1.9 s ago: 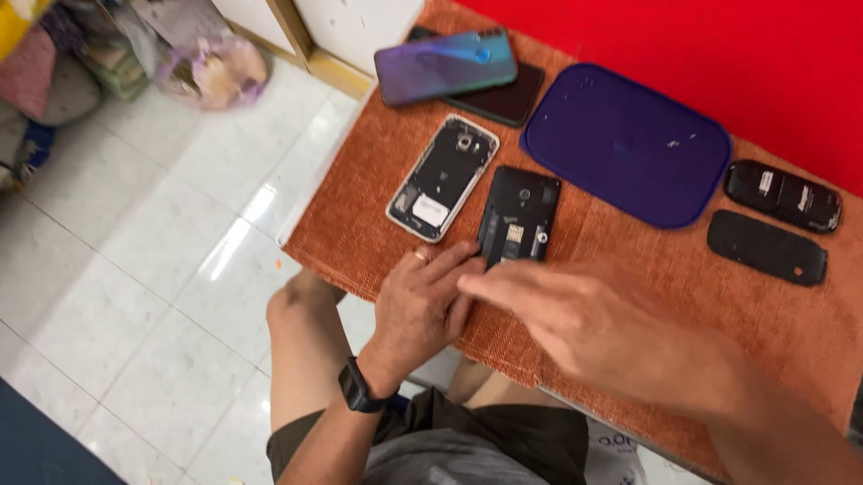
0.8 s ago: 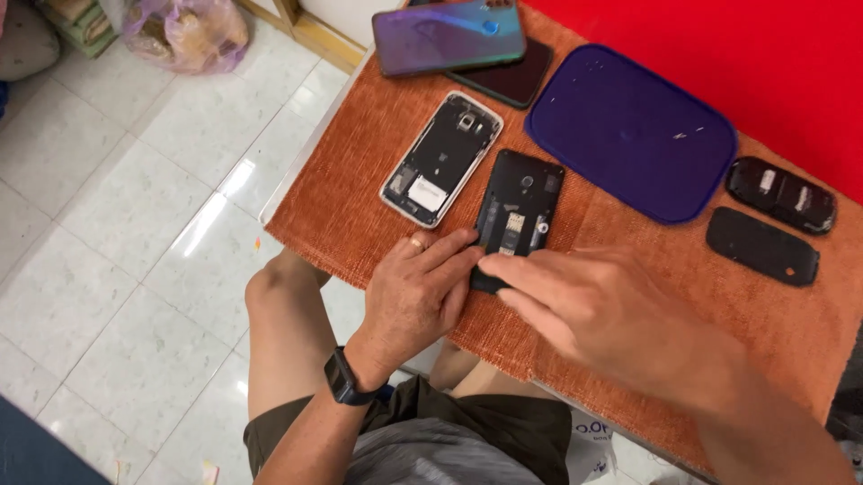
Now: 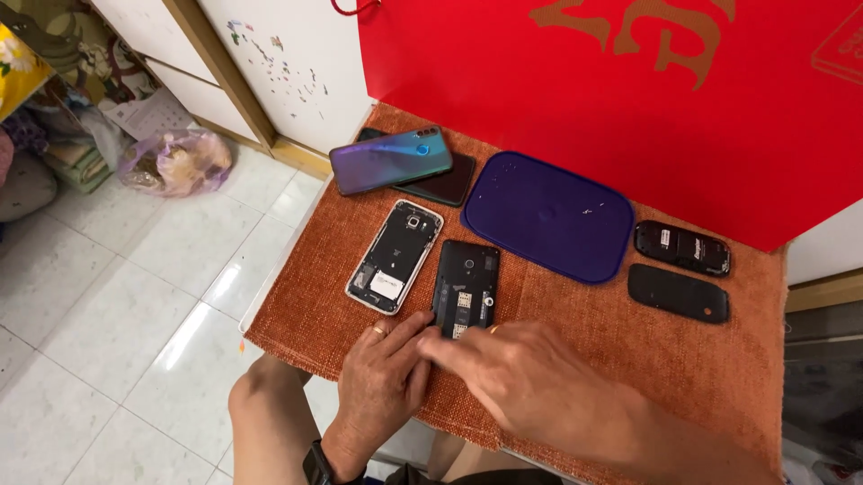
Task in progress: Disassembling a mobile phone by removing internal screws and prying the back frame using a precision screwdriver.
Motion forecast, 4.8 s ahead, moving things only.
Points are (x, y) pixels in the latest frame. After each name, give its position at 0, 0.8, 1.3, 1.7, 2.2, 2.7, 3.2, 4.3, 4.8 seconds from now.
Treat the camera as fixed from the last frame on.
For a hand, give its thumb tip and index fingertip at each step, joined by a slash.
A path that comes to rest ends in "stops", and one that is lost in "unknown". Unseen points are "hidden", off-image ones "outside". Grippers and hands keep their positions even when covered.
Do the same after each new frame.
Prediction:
left hand: (423, 352)/(434, 334) (425, 351)/(436, 332) (426, 347)/(438, 333) (429, 348)/(439, 333) (433, 347)/(439, 332) (427, 347)/(439, 332) (429, 347)/(438, 331) (436, 343)/(452, 316) (428, 348)/(440, 332)
right hand: (468, 369)/(427, 341) (473, 386)/(428, 358) (473, 368)/(444, 338) (481, 379)/(438, 348) (484, 387)/(434, 357) (480, 374)/(440, 344) (490, 380)/(444, 347) (489, 378)/(444, 343) (491, 365)/(454, 338)

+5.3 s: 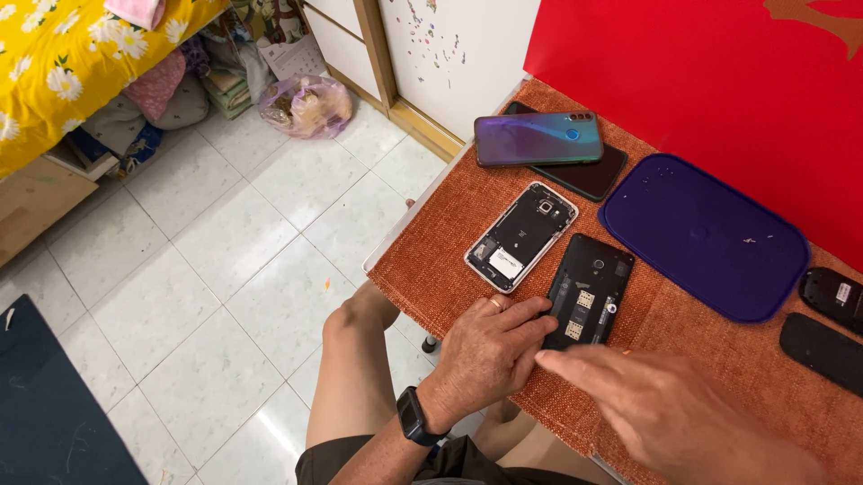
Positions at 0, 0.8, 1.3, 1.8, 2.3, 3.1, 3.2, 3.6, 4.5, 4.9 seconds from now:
right hand: (599, 393)/(552, 350) (595, 364)/(572, 325) (598, 398)/(551, 350) (587, 379)/(563, 345) (598, 406)/(549, 362) (588, 400)/(549, 360) (583, 377)/(561, 350) (592, 400)/(549, 360) (583, 374)/(561, 335) (575, 376)/(561, 334)

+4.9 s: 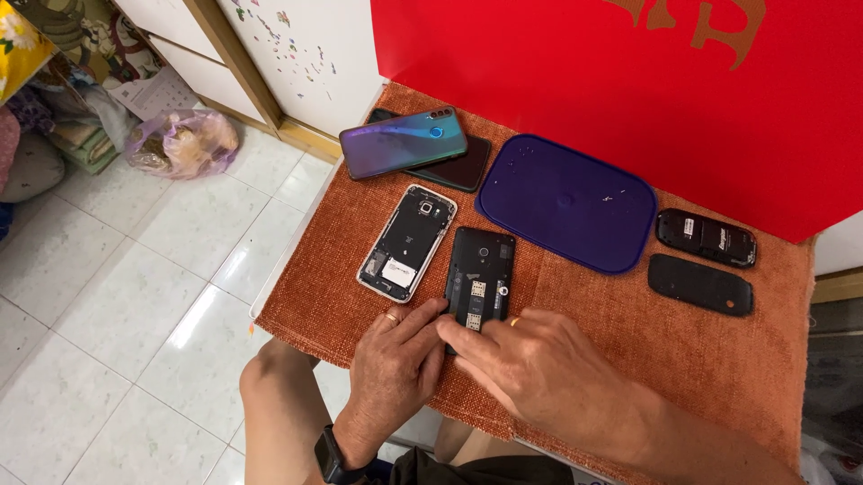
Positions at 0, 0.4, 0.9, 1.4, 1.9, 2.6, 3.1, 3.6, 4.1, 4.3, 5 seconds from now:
left hand: (439, 338)/(447, 321) (442, 338)/(448, 321) (442, 338)/(447, 320) (441, 338)/(447, 323) (444, 335)/(448, 320) (444, 333)/(463, 308) (438, 337)/(457, 311) (437, 337)/(457, 313) (435, 341)/(450, 329) (438, 340)/(450, 329) (441, 340)/(452, 322)
right hand: (468, 359)/(445, 324) (476, 390)/(436, 358) (490, 369)/(447, 350) (488, 361)/(482, 369) (485, 362)/(460, 352) (483, 359)/(450, 337) (492, 382)/(438, 349) (495, 378)/(454, 354) (481, 370)/(449, 347) (492, 372)/(438, 344) (492, 376)/(442, 347)

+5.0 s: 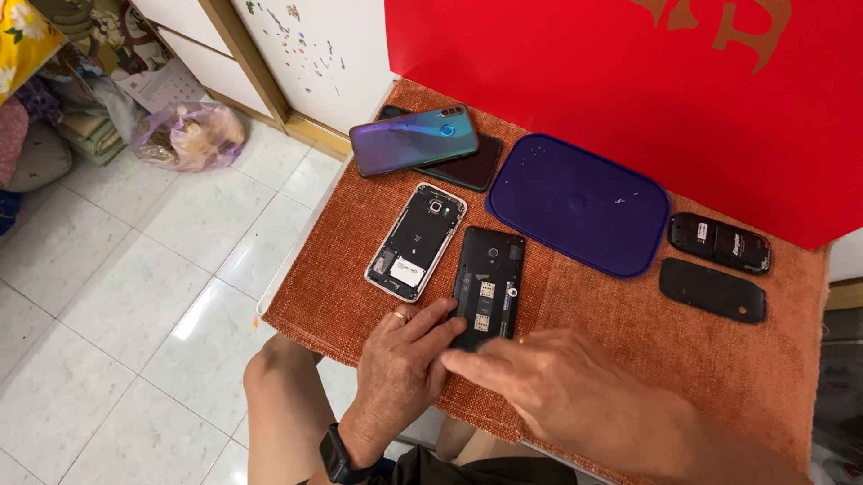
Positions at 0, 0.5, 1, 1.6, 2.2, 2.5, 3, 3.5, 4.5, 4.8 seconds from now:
left hand: (449, 342)/(460, 324) (452, 336)/(476, 307) (460, 344)/(482, 310) (450, 338)/(473, 312) (456, 341)/(461, 325) stops
right hand: (502, 380)/(452, 350) (492, 373)/(467, 351) (505, 396)/(446, 366) (499, 380)/(456, 348) (517, 388)/(446, 360) (502, 374)/(457, 343) (505, 390)/(455, 367) (508, 387)/(455, 358) (492, 372)/(453, 342) (485, 362)/(459, 336)

